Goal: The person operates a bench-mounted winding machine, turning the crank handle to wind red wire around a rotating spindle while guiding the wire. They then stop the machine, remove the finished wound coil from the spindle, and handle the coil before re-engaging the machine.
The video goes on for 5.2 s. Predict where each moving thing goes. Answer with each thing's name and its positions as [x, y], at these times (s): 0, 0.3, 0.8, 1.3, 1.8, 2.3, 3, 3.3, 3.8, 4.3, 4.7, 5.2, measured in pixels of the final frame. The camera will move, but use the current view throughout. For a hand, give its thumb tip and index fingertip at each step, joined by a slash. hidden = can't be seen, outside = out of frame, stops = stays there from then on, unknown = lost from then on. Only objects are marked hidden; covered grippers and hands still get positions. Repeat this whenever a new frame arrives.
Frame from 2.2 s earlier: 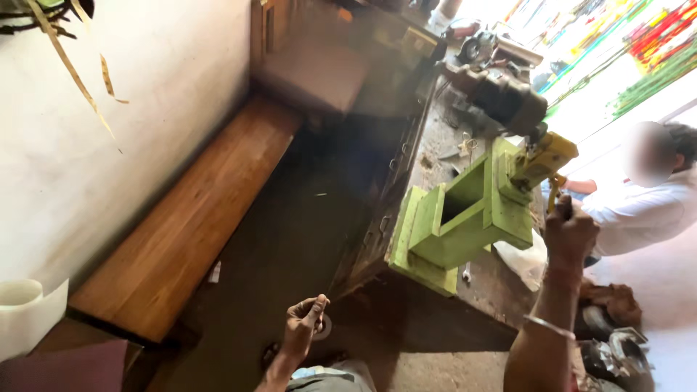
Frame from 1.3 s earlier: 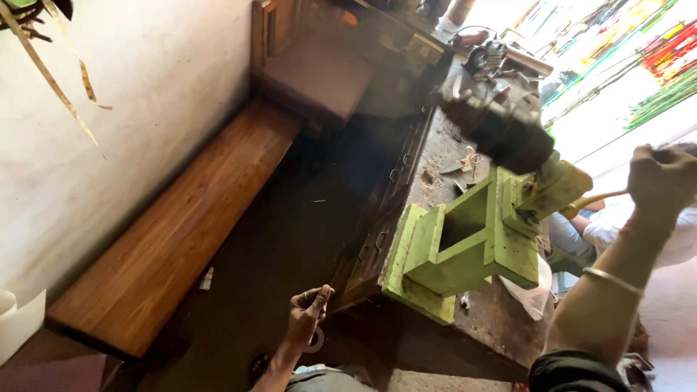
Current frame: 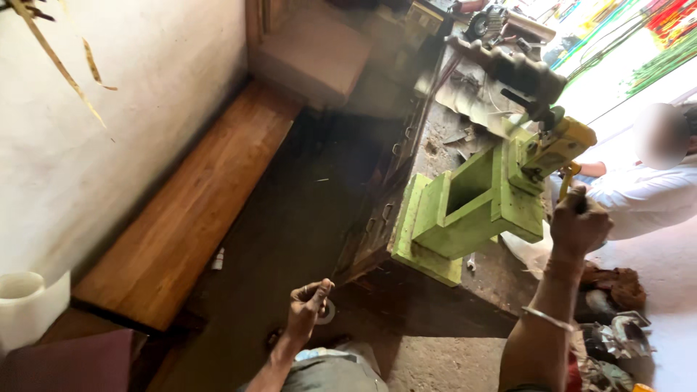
yellow crank handle: [567, 183] [589, 187] [602, 157] [576, 168] [565, 179] [596, 176] [574, 170] [570, 172] [562, 185] [587, 173] [582, 163] [571, 175]
stepped winding spindle with red coil: [495, 93] [501, 76] [496, 101] [506, 88] [504, 77] [498, 72] [500, 84] [497, 98] [485, 100] [495, 80] [502, 102] [484, 109]
thin copper wire strand: [331, 278] [340, 258] [342, 251] [331, 275] [334, 274] [343, 250] [334, 265] [332, 272] [336, 260] [337, 259] [335, 258] [331, 260]
left hand: [325, 284]/[333, 288] [335, 262]/[342, 267] [337, 256]/[343, 261] [327, 281]/[333, 287] [328, 280]/[334, 286] [339, 253]/[345, 259] [330, 270]/[336, 276] [326, 277]/[333, 284] [332, 264]/[338, 271] [333, 263]/[339, 272] [331, 263]/[337, 273] [328, 266]/[332, 279]
right hand: [583, 191]/[571, 200] [659, 179]/[637, 189] [664, 97]/[655, 104] [565, 131]/[572, 141] [575, 183]/[559, 195] [675, 156]/[646, 161] [602, 110]/[578, 134] [564, 163]/[554, 173] [578, 190]/[561, 202] [644, 162]/[629, 175] [636, 125]/[625, 140] [558, 147]/[565, 142]

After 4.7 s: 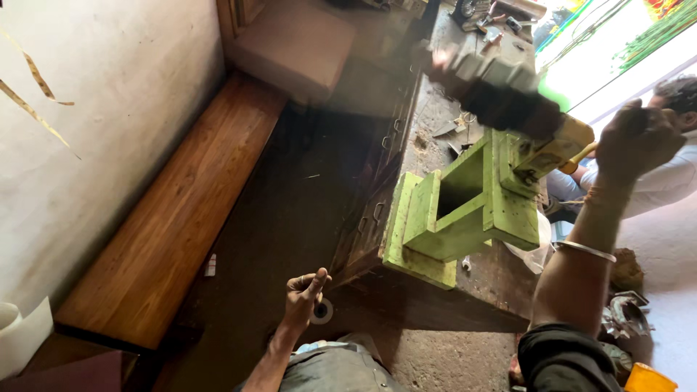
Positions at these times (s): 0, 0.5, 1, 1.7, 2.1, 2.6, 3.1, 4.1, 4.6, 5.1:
yellow crank handle: [583, 156] [571, 168] [559, 179] [557, 177] [551, 178] [548, 182] [543, 180] [537, 199] hidden hidden
stepped winding spindle with red coil: [495, 93] [476, 100] [482, 83] [458, 107] [468, 106] [454, 109] [450, 96] [439, 115] [482, 92] [498, 96]
thin copper wire strand: [327, 267] [323, 269] [326, 266] [329, 256] [331, 259] [317, 265] [314, 273] [303, 303] [302, 301] [449, 91]
left hand: [322, 273]/[330, 282] [320, 276]/[325, 289] [321, 272]/[327, 284] [325, 259]/[330, 272] [326, 263]/[331, 276] [316, 265]/[319, 278] [315, 270]/[317, 282] [314, 296]/[302, 306] [316, 296]/[299, 286] [419, 67]/[407, 44]
right hand: [641, 113]/[628, 129] [557, 139]/[564, 134] [553, 177]/[550, 186] [591, 157]/[563, 144] [599, 177]/[566, 165] [598, 183]/[566, 162] [571, 164]/[549, 165] [590, 180]/[559, 170] [499, 148]/[534, 115] [527, 151]/[532, 139]

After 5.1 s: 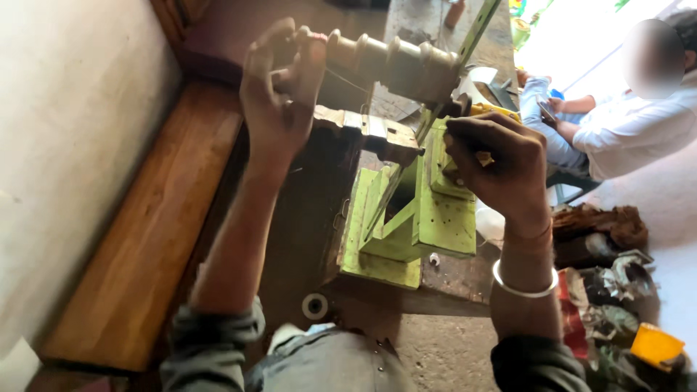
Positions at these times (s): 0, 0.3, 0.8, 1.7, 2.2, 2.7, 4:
stepped winding spindle with red coil: [376, 96] [378, 90] [384, 74] [376, 81] [359, 88] [372, 103] [368, 106]
thin copper wire strand: [351, 83] [416, 116] [469, 107] [461, 85] [454, 105] [462, 110] [449, 94]
left hand: [313, 59]/[292, 35] [312, 60]/[290, 28] [402, 116]/[404, 61] [456, 105]/[463, 49] [443, 121]/[460, 45] [467, 104]/[458, 55] [446, 122]/[463, 23]
right hand: [450, 138]/[453, 124] [467, 136]/[467, 127] [475, 108]/[482, 105] [458, 88]/[464, 86] [455, 111]/[456, 104] [457, 125]/[456, 112] [451, 96]/[467, 67]

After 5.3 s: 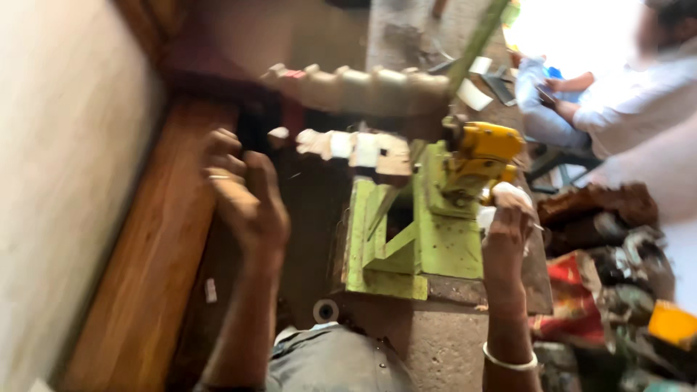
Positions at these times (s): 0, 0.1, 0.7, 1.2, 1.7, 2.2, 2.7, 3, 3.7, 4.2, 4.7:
yellow crank handle: [501, 183] [499, 183] [501, 180] [499, 164] [500, 173] [503, 189] [508, 192] [522, 182] [541, 141] [526, 135] [511, 149]
stepped winding spindle with red coil: [365, 118] [365, 118] [371, 115] [374, 100] [399, 70] [387, 105] [381, 97] [368, 121] [397, 95] [399, 74] [384, 85]
thin copper wire strand: hidden hidden [343, 248] [340, 255] [293, 341] [293, 355] [299, 308] [302, 285] [302, 291] [302, 322] [292, 361]
left hand: [257, 152]/[227, 136] [279, 178]/[281, 166] [342, 258]/[355, 269] [337, 261]/[348, 272] [290, 349]/[303, 354] [290, 362]/[302, 371] [297, 315]/[308, 326] [299, 292]/[311, 300] [299, 299]/[311, 306] [299, 334]/[312, 340] [288, 372]/[302, 378]
right hand: [494, 216]/[495, 195] [496, 205]/[496, 188] [470, 185]/[493, 186] [492, 177]/[494, 173] [485, 174]/[493, 175] [492, 188]/[504, 183] [536, 162]/[539, 186] [591, 146]/[576, 161] [619, 51]/[629, 50] [548, 38]/[547, 52] [507, 111]/[509, 117]

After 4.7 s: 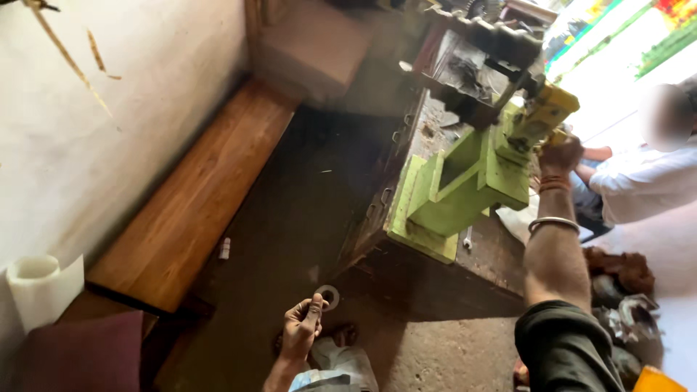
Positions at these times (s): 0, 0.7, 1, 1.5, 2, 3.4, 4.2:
yellow crank handle: [555, 140] [562, 155] [584, 144] [569, 141] [555, 140] [566, 143] [575, 150]
stepped winding spindle with red coil: [470, 68] [485, 45] [474, 72] [489, 56] [494, 53] [495, 69] [488, 56]
thin copper wire strand: [322, 291] [348, 240] [352, 229] [344, 246] [330, 281] [338, 266] [347, 244]
left hand: [318, 298]/[327, 308] [344, 245]/[351, 254] [349, 234]/[357, 243] [340, 252]/[349, 261] [326, 286]/[336, 295] [334, 273]/[343, 283] [344, 250]/[352, 259]
right hand: [552, 121]/[552, 130] [602, 150]/[589, 163] [682, 115]/[653, 126] [650, 58]/[622, 75] [545, 137]/[545, 131] [569, 94]/[570, 107] [644, 133]/[625, 137]

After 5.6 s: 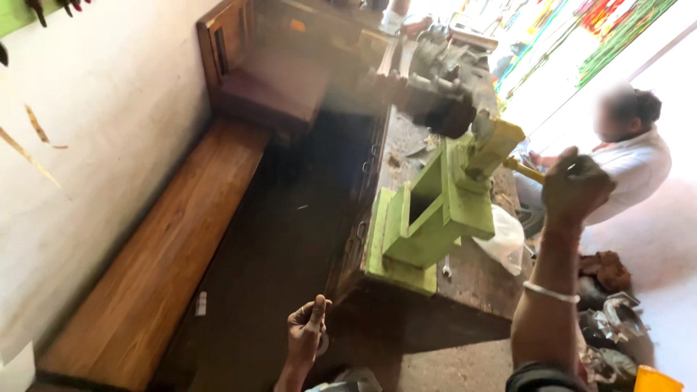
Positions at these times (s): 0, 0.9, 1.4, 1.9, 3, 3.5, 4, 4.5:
yellow crank handle: [526, 171] [511, 169] [528, 172] [518, 163] [535, 161] [515, 163] [510, 173] [524, 168]
thin copper wire strand: [325, 294] [318, 314] [323, 290] [322, 294] [327, 289] [315, 314] [318, 311] [325, 290]
left hand: [321, 300]/[330, 306] [315, 320]/[325, 326] [321, 295]/[330, 303] [319, 300]/[328, 308] [324, 296]/[332, 301] [313, 320]/[322, 326] [316, 319]/[324, 326] [323, 296]/[331, 305]
right hand: [572, 152]/[559, 162] [510, 160]/[507, 165] [581, 147]/[562, 167] [561, 87]/[548, 104] [594, 126]/[583, 132] [534, 109]/[524, 125] [519, 182]/[510, 194] [557, 168]/[551, 178]

